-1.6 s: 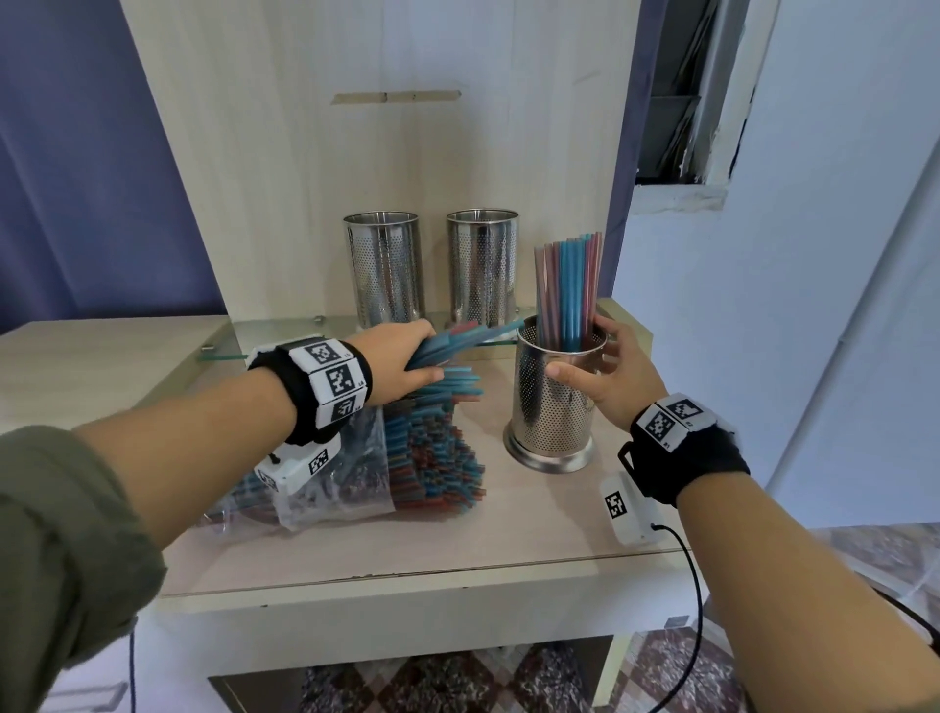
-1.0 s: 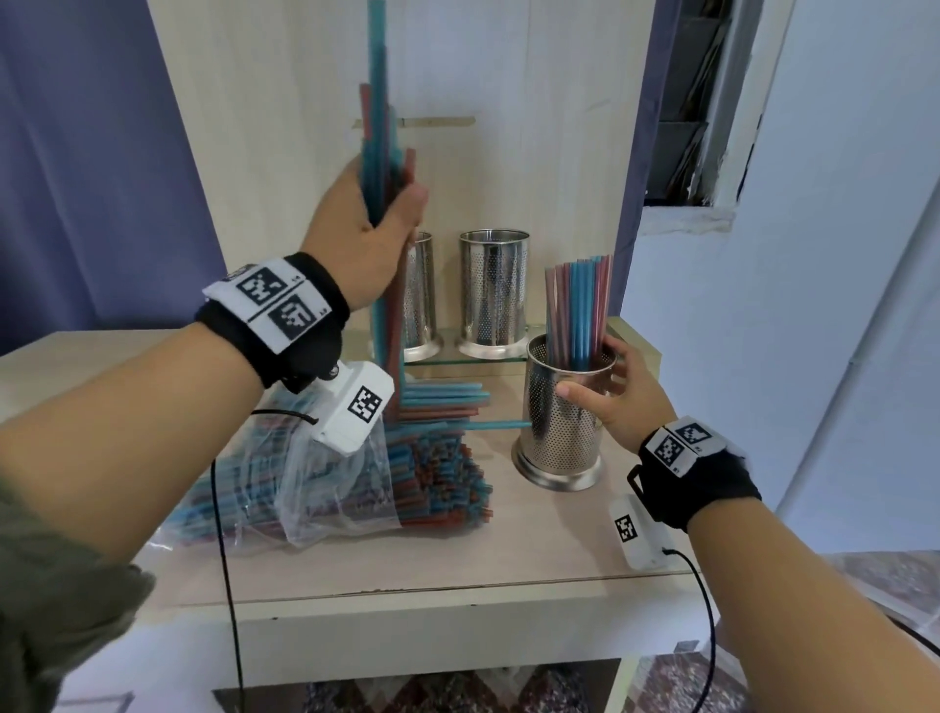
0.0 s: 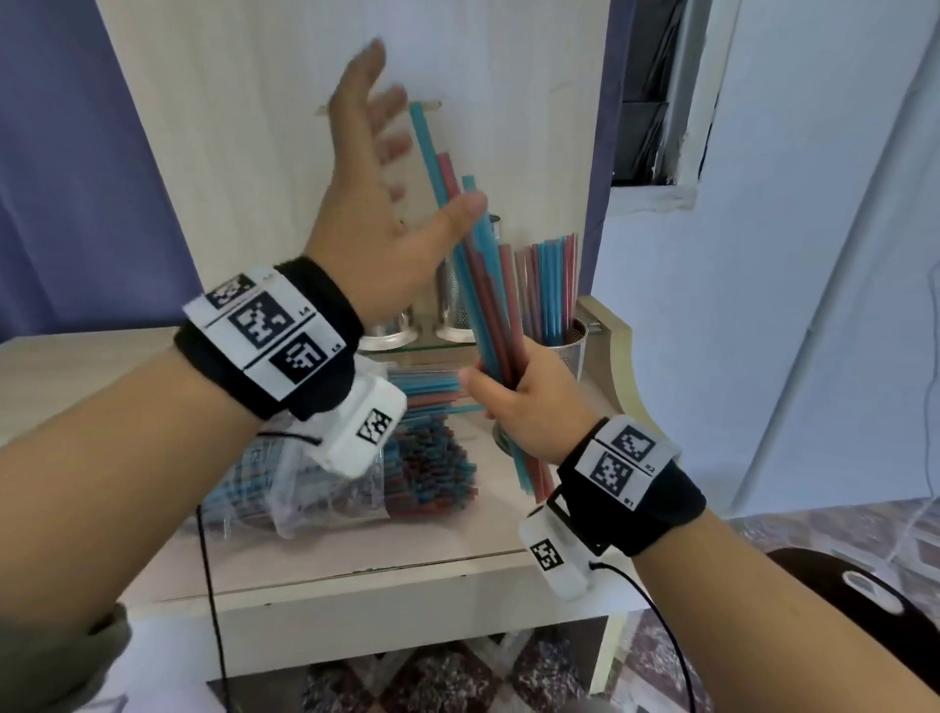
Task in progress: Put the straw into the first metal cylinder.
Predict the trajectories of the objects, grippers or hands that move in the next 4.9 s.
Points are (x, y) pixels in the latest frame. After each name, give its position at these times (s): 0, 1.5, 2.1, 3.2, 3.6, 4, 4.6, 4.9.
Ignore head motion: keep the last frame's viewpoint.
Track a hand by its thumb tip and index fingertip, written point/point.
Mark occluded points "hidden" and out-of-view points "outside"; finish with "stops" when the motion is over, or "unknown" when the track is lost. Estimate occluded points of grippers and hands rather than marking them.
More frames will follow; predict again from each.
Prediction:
bunch of blue and red straws: (489, 309) (548, 375) (552, 376) (544, 386) (518, 387) (506, 382) (556, 377) (597, 347)
bunch of blue and red straws: hidden hidden (437, 413) (440, 325) (438, 287) (412, 246) (425, 261) (511, 309)
left hand: (476, 191)/(401, 74) (411, 449)/(394, 423) (454, 426)/(435, 412) (508, 310)/(489, 300) (512, 241)/(493, 227) (470, 110)/(444, 107) (453, 91)/(428, 95) (552, 152)/(530, 152)
right hand: (458, 366)/(482, 377) (503, 386)/(515, 393) (508, 382)/(519, 391) (499, 383)/(513, 397) (478, 385)/(490, 388) (468, 387)/(480, 390) (514, 372)/(523, 386) (545, 344)/(540, 337)

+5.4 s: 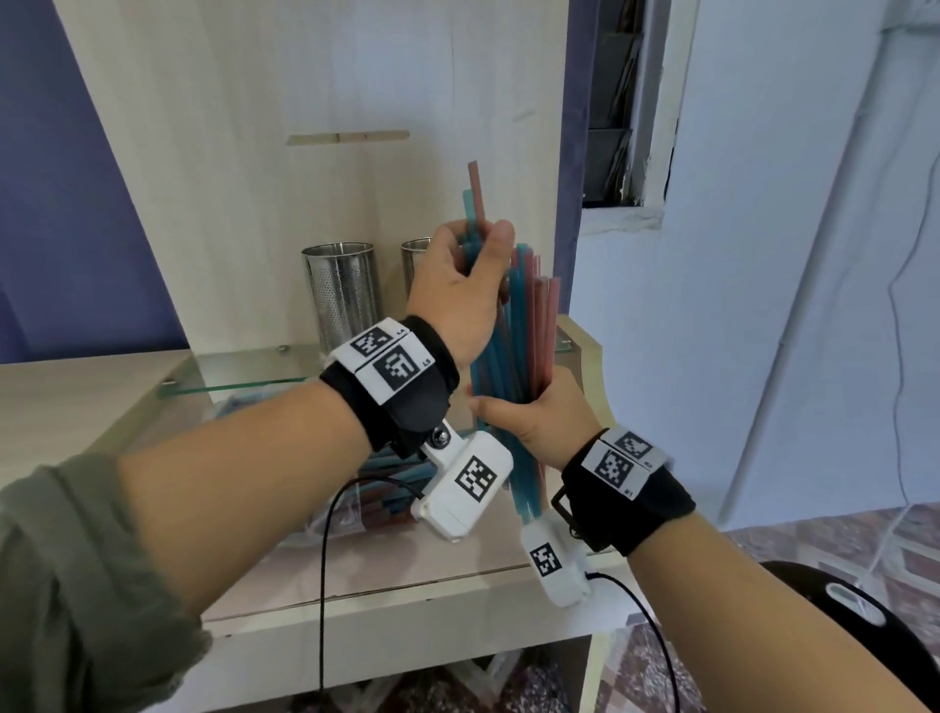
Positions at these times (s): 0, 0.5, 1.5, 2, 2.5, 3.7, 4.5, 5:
bunch of blue and red straws: (530, 375) (522, 383) (597, 178) (547, 284) (520, 288) (509, 316) stops
left hand: (501, 220)/(497, 232) (493, 211)/(499, 130) (514, 376)/(485, 332) (517, 381)/(493, 339) (515, 380)/(488, 338) (514, 382)/(489, 341) (517, 382)/(491, 341) (462, 452)/(448, 385)
right hand: (468, 401)/(481, 383) (485, 408)/(487, 393) (541, 187)/(551, 187) (505, 295)/(516, 288) (482, 312)/(509, 285) (465, 307)/(557, 242) (491, 320)/(504, 311) (498, 390)/(525, 331)

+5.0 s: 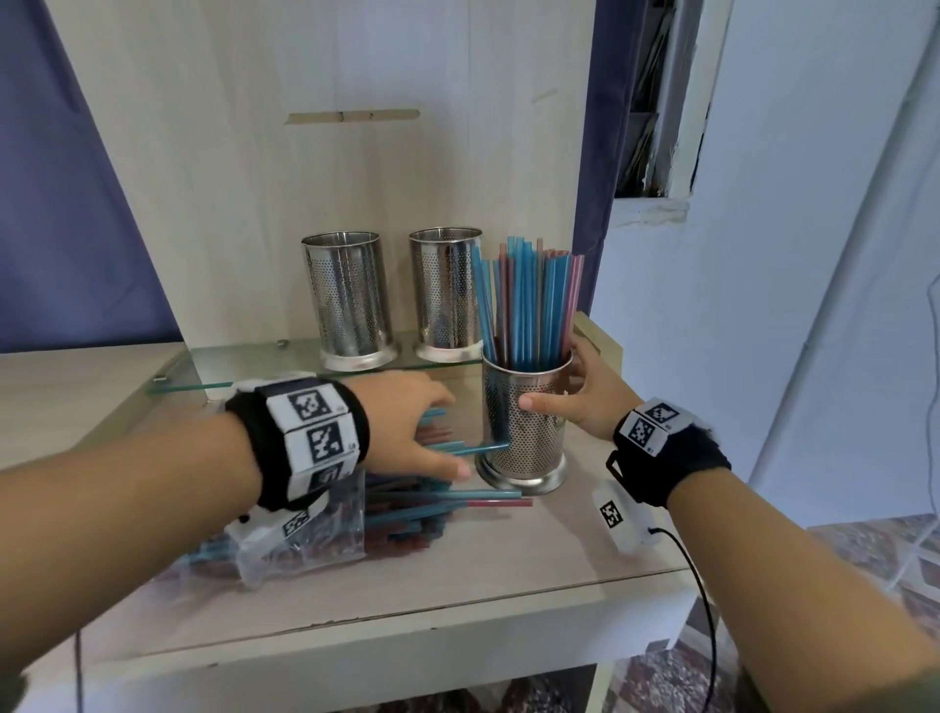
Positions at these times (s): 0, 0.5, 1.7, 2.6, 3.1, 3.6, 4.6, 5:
bunch of blue and red straws: hidden hidden (437, 354) (369, 213) (352, 226) (424, 314) (526, 416) (538, 421)
left hand: (474, 470)/(458, 392) (456, 515)/(429, 432) (479, 353)/(452, 350) (416, 100)/(393, 126) (351, 40)/(345, 94) (395, 144)/(363, 115) (436, 363)/(438, 320) (378, 483)/(381, 417)
right hand: (514, 399)/(543, 332) (513, 403)/(547, 334) (513, 402)/(545, 333) (527, 369)/(592, 316) (374, 374)/(404, 295) (394, 374)/(411, 381) (483, 403)/(494, 417) (500, 402)/(512, 427)

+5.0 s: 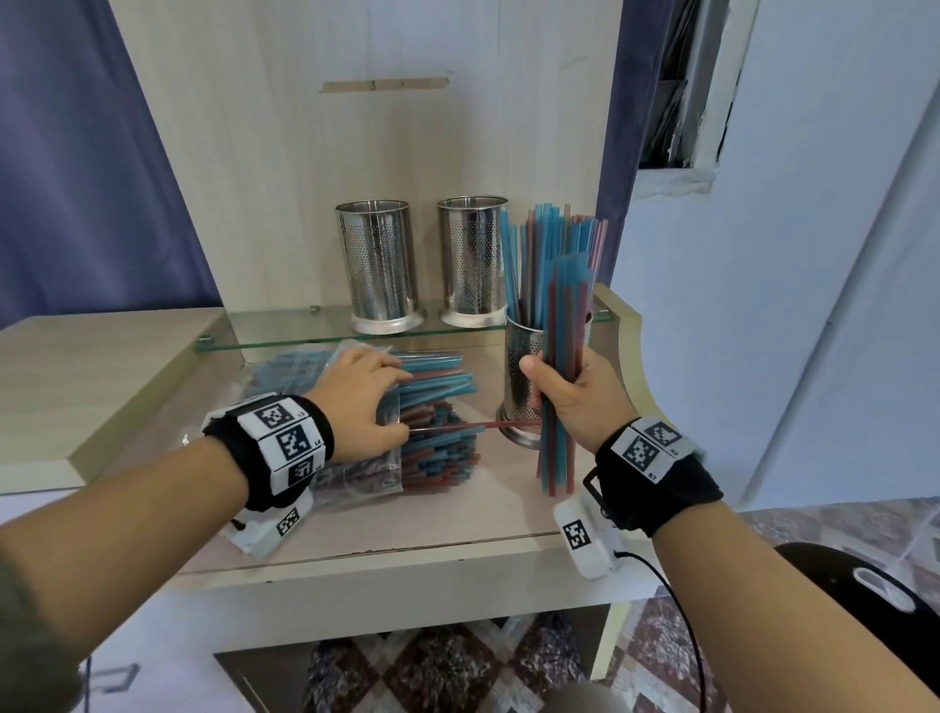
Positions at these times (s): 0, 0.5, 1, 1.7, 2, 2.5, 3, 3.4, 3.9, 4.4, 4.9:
bunch of blue and red straws: (561, 375) (560, 375) (563, 375) (574, 376) (574, 372) (574, 375) (579, 376) (553, 381) (545, 383) (534, 380) (533, 378)
bunch of blue and red straws: hidden hidden hidden (436, 340) (449, 302) (404, 189) (469, 281) (510, 333) (514, 336) hidden hidden
left hand: (414, 427)/(413, 373) (422, 434)/(412, 403) (436, 435)/(427, 404) (473, 347)/(457, 339) (494, 311)/(475, 297) (445, 94)/(434, 108) (500, 176)/(495, 208) (531, 261)/(523, 274) (541, 252)/(533, 266) (540, 210)/(542, 239) (575, 77)/(593, 24)
right hand: (526, 357)/(537, 380) (525, 365)/(536, 378) (527, 365)/(537, 380) (535, 363)/(547, 374) (535, 364)/(548, 384) (537, 363)/(549, 378) (542, 356)/(550, 368) (510, 383)/(518, 359) (492, 379)/(511, 368) (496, 392)/(497, 382) (495, 386)/(495, 377)

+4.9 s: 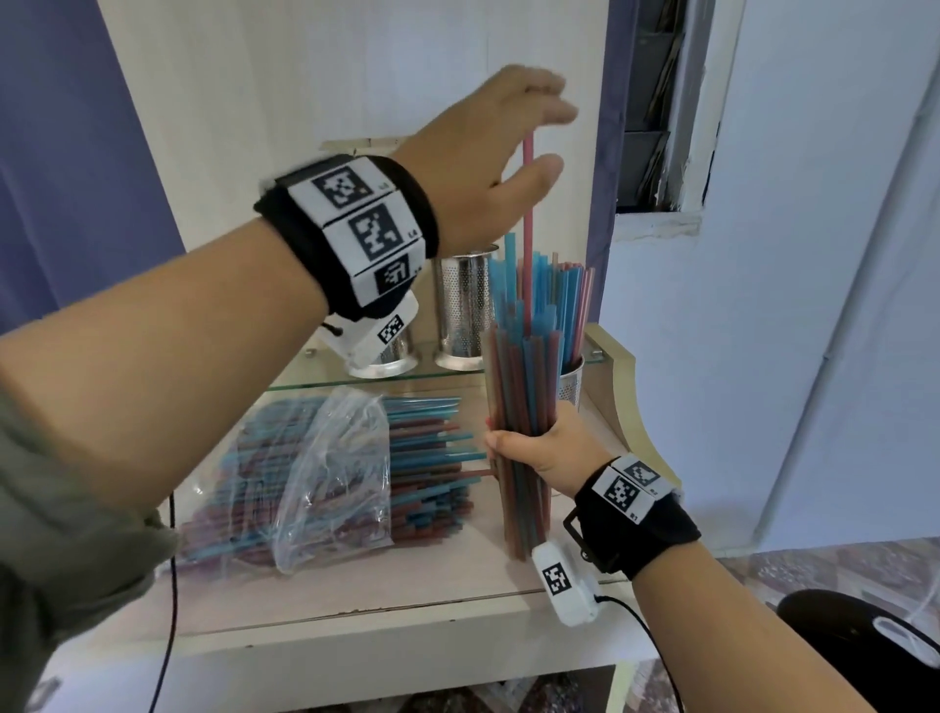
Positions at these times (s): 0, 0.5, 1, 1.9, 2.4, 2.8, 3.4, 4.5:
perforated metal cylinder: (567, 390) (567, 390) (567, 390) (567, 390) (567, 390) (567, 390) (567, 390) (537, 426)
bunch of blue and red straws: (523, 426) (532, 437) (674, 259) (588, 274) (539, 306) (541, 308) (543, 322) (544, 325)
left hand: (550, 147)/(566, 98) (546, 380)/(566, 287) (511, 367)/(487, 315) (553, 399)/(523, 354) (549, 399)/(518, 353) (549, 399)/(512, 343) (550, 399)/(511, 353) (404, 446)/(385, 386)
right hand: (485, 436)/(486, 425) (492, 436)/(497, 436) (604, 260)/(612, 242) (542, 281)/(546, 272) (509, 323)/(518, 313) (508, 317)/(549, 274) (507, 310)/(594, 254) (523, 401)/(555, 342)

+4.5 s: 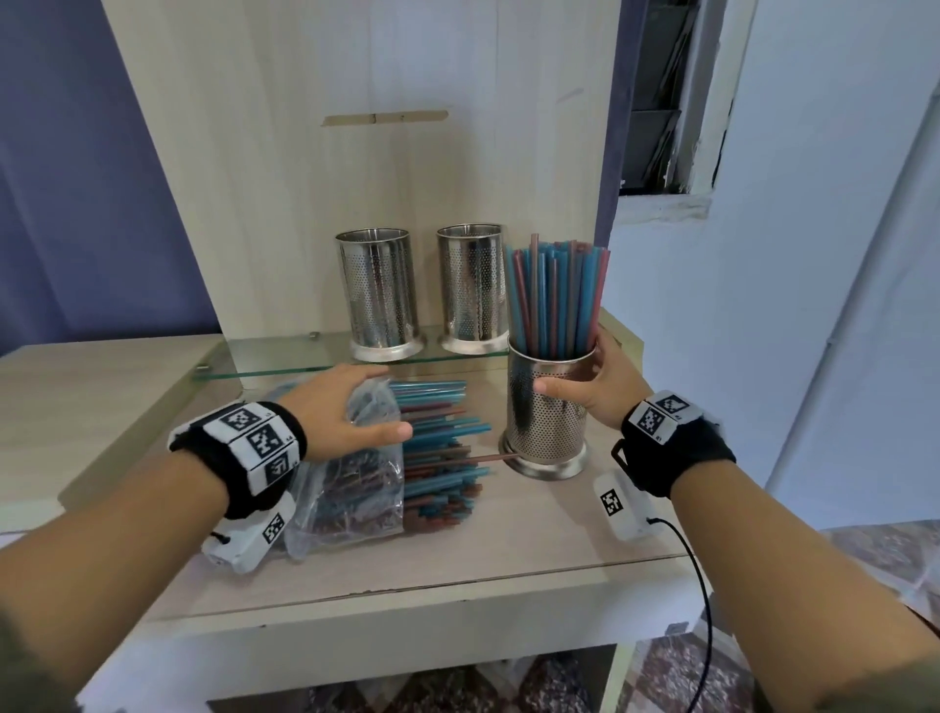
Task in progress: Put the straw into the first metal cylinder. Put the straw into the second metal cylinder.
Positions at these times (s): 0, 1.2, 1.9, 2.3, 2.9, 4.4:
perforated metal cylinder: (548, 410) (557, 293) (554, 284) (560, 278) stops
perforated metal cylinder: (473, 288) (473, 288) (473, 288) (473, 288) (469, 291) (540, 418)
left hand: (414, 430)/(392, 370) (391, 522)/(370, 403) (390, 523)/(369, 405) (391, 524)/(370, 406) (390, 525)/(370, 409) (438, 479)/(425, 396)
right hand: (532, 386)/(564, 326) (533, 256)/(603, 215) (554, 260)/(614, 225) (471, 278)/(517, 225) (450, 278)/(512, 225) (536, 427)/(580, 345)

